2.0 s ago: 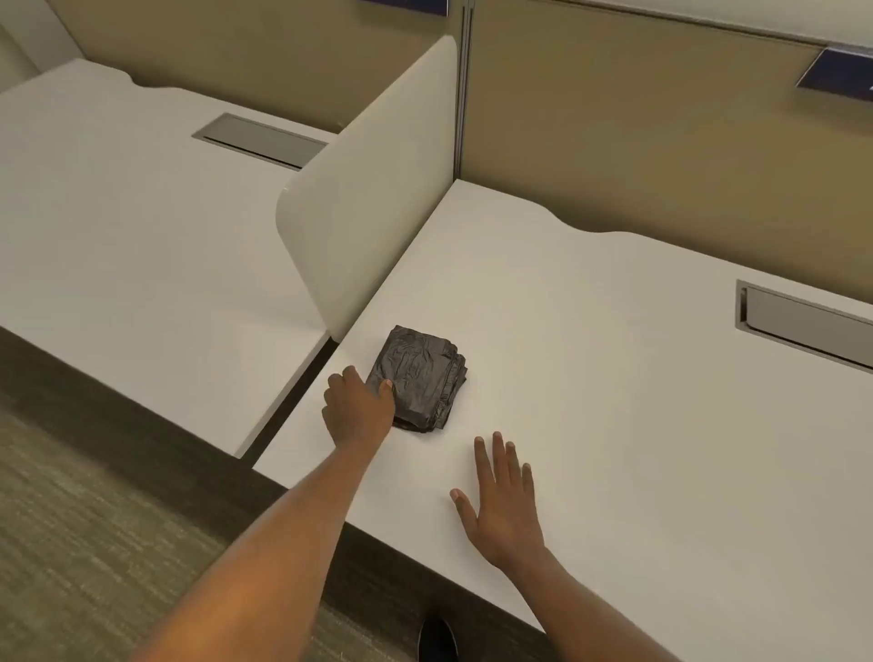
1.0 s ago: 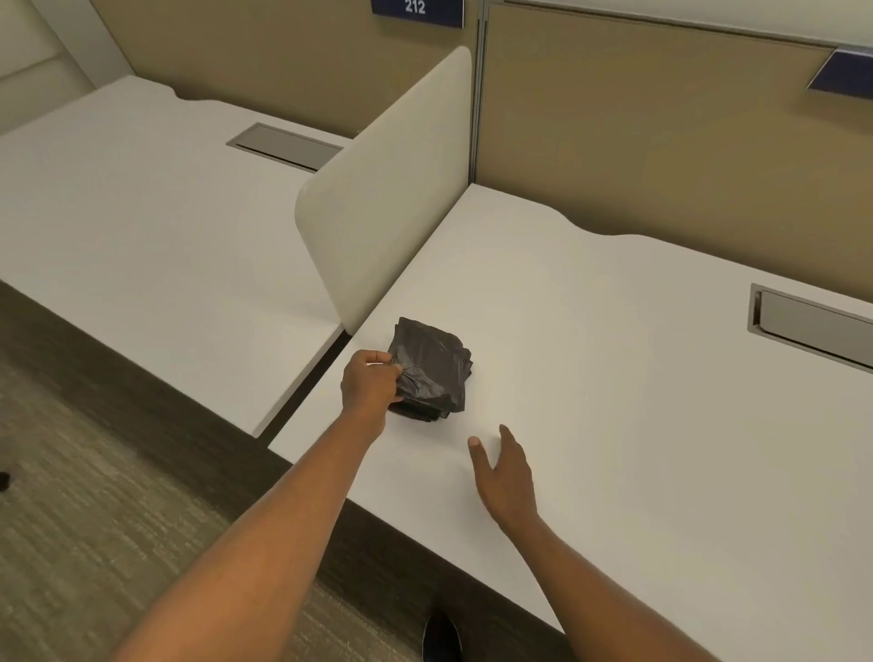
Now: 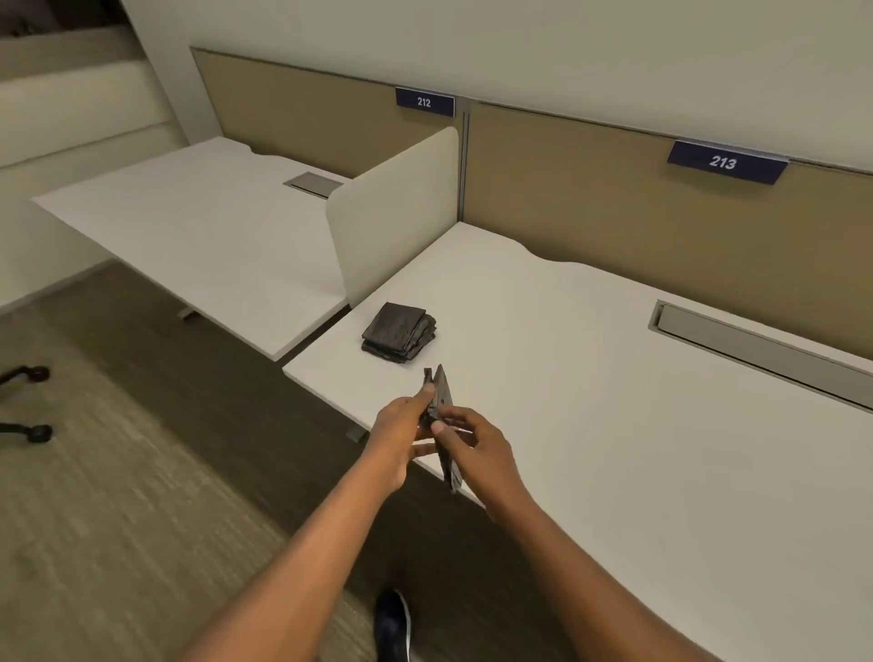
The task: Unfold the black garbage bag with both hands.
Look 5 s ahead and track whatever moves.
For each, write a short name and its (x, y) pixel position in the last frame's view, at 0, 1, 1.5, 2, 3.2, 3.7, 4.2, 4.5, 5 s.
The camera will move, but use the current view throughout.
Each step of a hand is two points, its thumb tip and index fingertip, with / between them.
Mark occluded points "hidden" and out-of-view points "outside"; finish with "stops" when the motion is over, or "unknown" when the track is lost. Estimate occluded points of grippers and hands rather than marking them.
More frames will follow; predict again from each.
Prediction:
black garbage bag: (442, 423) (234, 544) (86, 601) outside (2, 647) outside (114, 634) (103, 592) (73, 659)
left hand: (428, 387)/(440, 403) (157, 555)/(151, 549) (62, 551)/(59, 549) (81, 570)/(95, 545) (37, 486)/(28, 481) (64, 562)/(71, 536) (38, 538)/(32, 539) outside/(3, 550) (15, 587)/outside
right hand: (435, 417)/(435, 405) (300, 510)/(297, 507) (107, 566)/(174, 515) (101, 554)/(100, 563) outside/(37, 542) (38, 529)/(82, 527) (116, 505)/(125, 506) (204, 477)/(194, 482) (143, 470)/(192, 478)

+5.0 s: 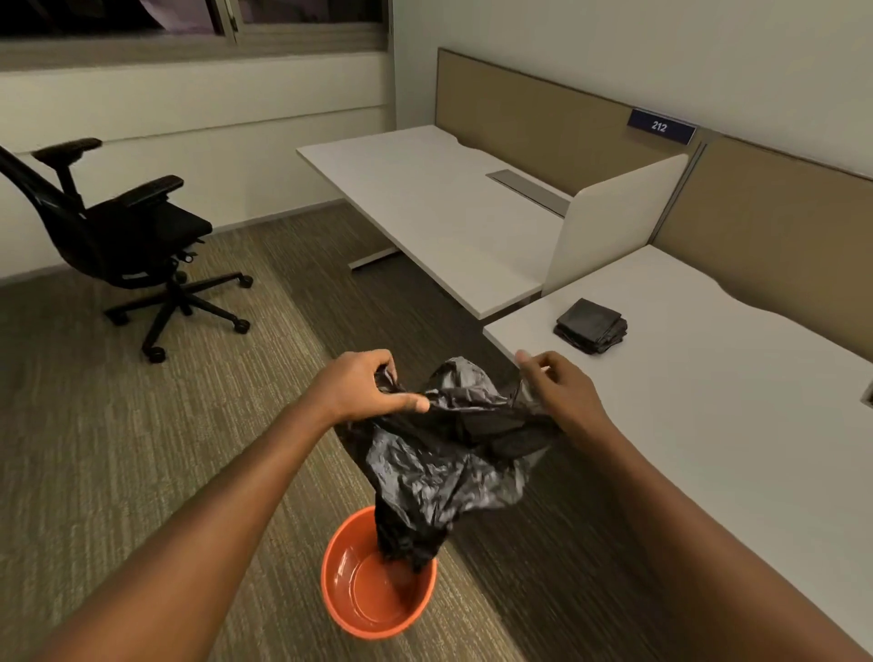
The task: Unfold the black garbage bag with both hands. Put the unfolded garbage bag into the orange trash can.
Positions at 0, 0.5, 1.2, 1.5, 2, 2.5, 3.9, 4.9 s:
black garbage bag: (443, 457) (454, 364) (447, 409) (465, 319) (443, 498) (466, 526) (488, 528) (362, 471)
left hand: (426, 396)/(388, 384) (352, 281)/(363, 278) (354, 318)/(358, 321) (381, 364)/(376, 342) (355, 431)/(366, 438) (453, 457)/(423, 395) (412, 513)/(394, 507) (256, 474)/(263, 458)
right hand: (520, 350)/(523, 371) (561, 310)/(547, 297) (551, 323)/(535, 311) (495, 390)/(497, 348) (537, 432)/(518, 424) (493, 415)/(477, 431) (548, 483)/(537, 463) (440, 441)/(424, 441)

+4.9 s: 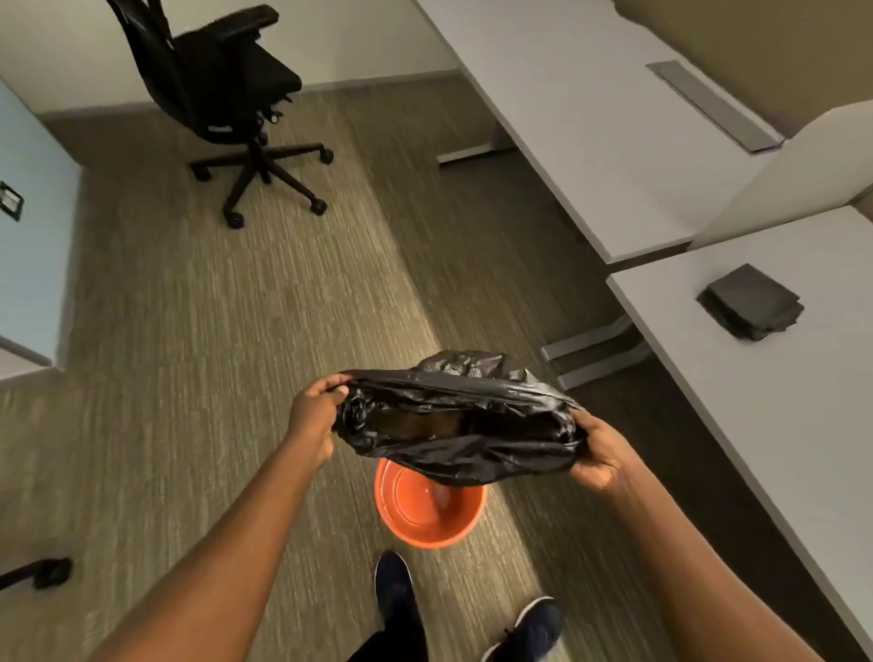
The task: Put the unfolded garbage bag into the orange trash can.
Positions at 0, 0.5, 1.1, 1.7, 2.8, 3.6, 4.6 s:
black garbage bag: (460, 423) (455, 450) (443, 490) (430, 456) (429, 474) (429, 480) (429, 491)
left hand: (346, 395)/(354, 380) (384, 445)/(368, 405) (373, 461)/(380, 475) (371, 419)/(369, 437) (373, 518)/(376, 519) (398, 521)/(399, 526) (413, 560)/(411, 552)
right hand: (557, 413)/(537, 408) (530, 426)/(524, 447) (502, 456)/(499, 466) (478, 414)/(482, 431) (498, 479)/(495, 476) (477, 501)/(483, 492) (477, 538)/(472, 525)

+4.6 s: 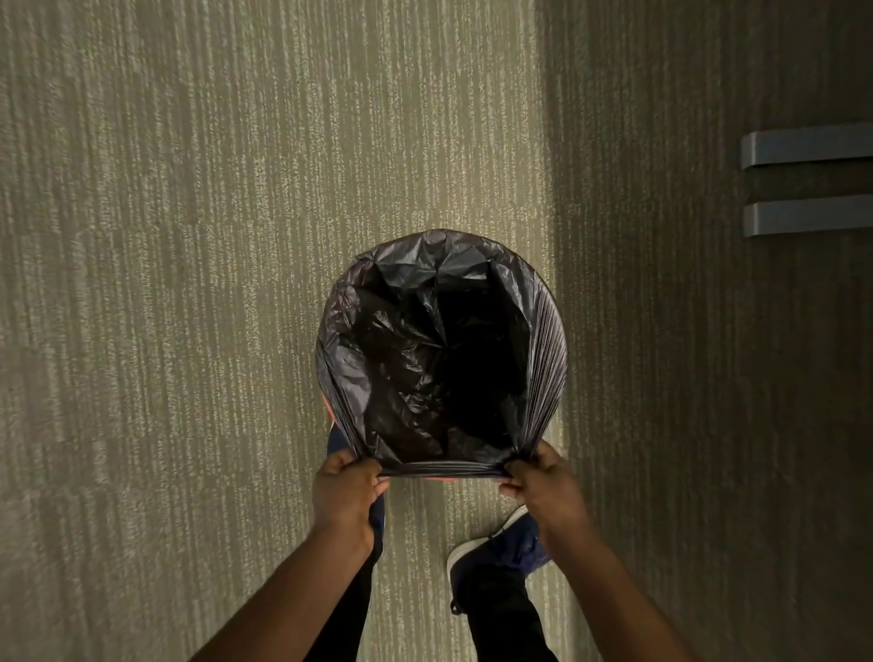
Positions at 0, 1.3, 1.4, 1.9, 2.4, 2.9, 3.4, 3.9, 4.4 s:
black garbage bag: (441, 355) (450, 347) (450, 346) (453, 348) (463, 347) (468, 349) (459, 351) stops
orange trash can: (441, 375) (441, 375) (441, 375) (441, 375) (441, 375) (441, 375) (441, 375) (441, 375) (486, 385)
left hand: (375, 469)/(375, 458) (349, 372)/(359, 366) (351, 373)/(359, 369) (315, 305)/(347, 331) (319, 297)/(348, 334) (321, 299)/(353, 330) (319, 299)/(342, 347) (307, 317)/(350, 339) (385, 414)/(379, 422)
right hand: (507, 465)/(504, 443) (560, 381)/(546, 377) (560, 379)/(544, 376) (449, 327)/(445, 333) (418, 331)/(415, 349) (416, 328)/(410, 341) (469, 322)/(472, 328) (567, 334)/(556, 329) (547, 381)/(552, 375)

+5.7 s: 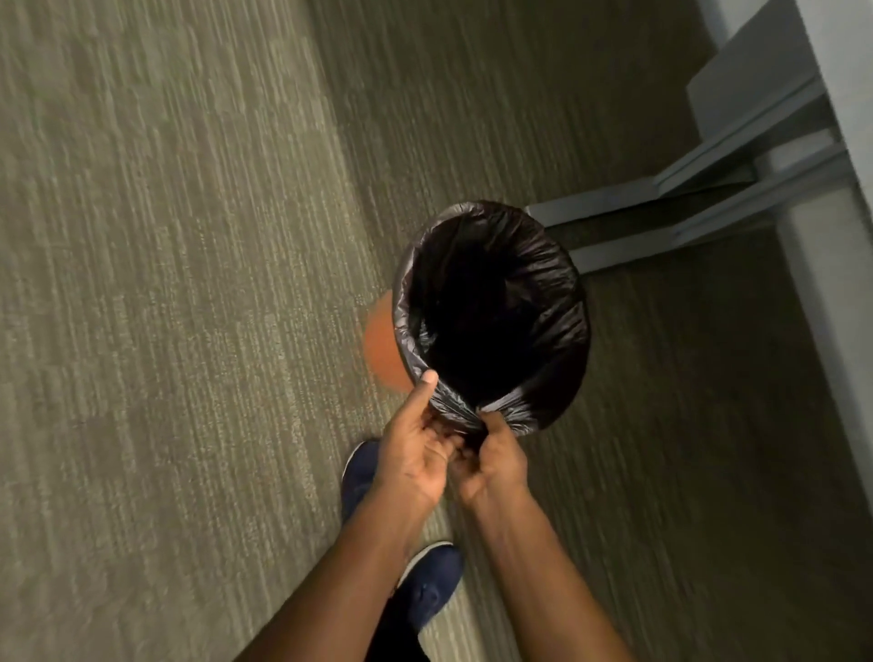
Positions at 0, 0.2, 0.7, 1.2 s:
black garbage bag: (491, 318) (499, 304) (580, 317) (665, 315)
orange trash can: (471, 324) (492, 308) (574, 320) (646, 317)
left hand: (435, 377)/(453, 379) (455, 373)/(457, 373) (529, 357)/(532, 364) (620, 336)/(622, 342)
right hand: (467, 412)/(459, 409) (476, 395)/(471, 394) (542, 380)/(535, 376) (629, 363)/(617, 360)

